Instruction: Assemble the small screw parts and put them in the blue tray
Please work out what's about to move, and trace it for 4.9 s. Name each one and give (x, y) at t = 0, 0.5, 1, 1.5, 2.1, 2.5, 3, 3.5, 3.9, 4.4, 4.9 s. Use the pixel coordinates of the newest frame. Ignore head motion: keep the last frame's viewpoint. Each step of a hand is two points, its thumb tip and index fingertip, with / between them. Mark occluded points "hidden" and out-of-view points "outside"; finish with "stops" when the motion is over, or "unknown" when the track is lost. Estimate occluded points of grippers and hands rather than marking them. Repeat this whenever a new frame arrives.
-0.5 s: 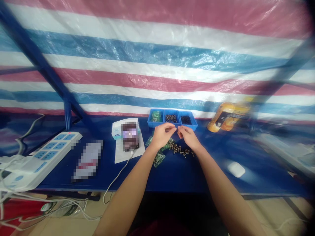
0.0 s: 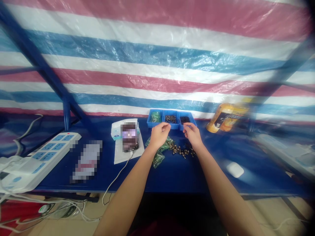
small dark screw part: (184, 127) (181, 119) (180, 117) hidden hidden hidden hidden hidden hidden hidden hidden
small dark screw part: hidden hidden hidden hidden hidden hidden hidden hidden (187, 146) (174, 131) (176, 131)
left hand: (170, 126)/(171, 127) (169, 127)/(170, 127) (169, 127)/(171, 127) (169, 127)/(170, 126) (169, 133)/(169, 123) (169, 132)/(168, 123) (170, 129)/(169, 123) (169, 128)/(169, 123) (169, 128)/(170, 124) (170, 128)/(172, 126) (175, 132)/(178, 132)
right hand: (184, 125)/(183, 125) (182, 121)/(181, 118) (180, 119)/(179, 119) (185, 118)/(190, 116) (176, 133)/(176, 124) (176, 134)/(177, 121) (190, 158)/(196, 138) (185, 154)/(190, 139) (187, 145)/(187, 147) (174, 132)/(174, 133) (176, 132)/(175, 133)

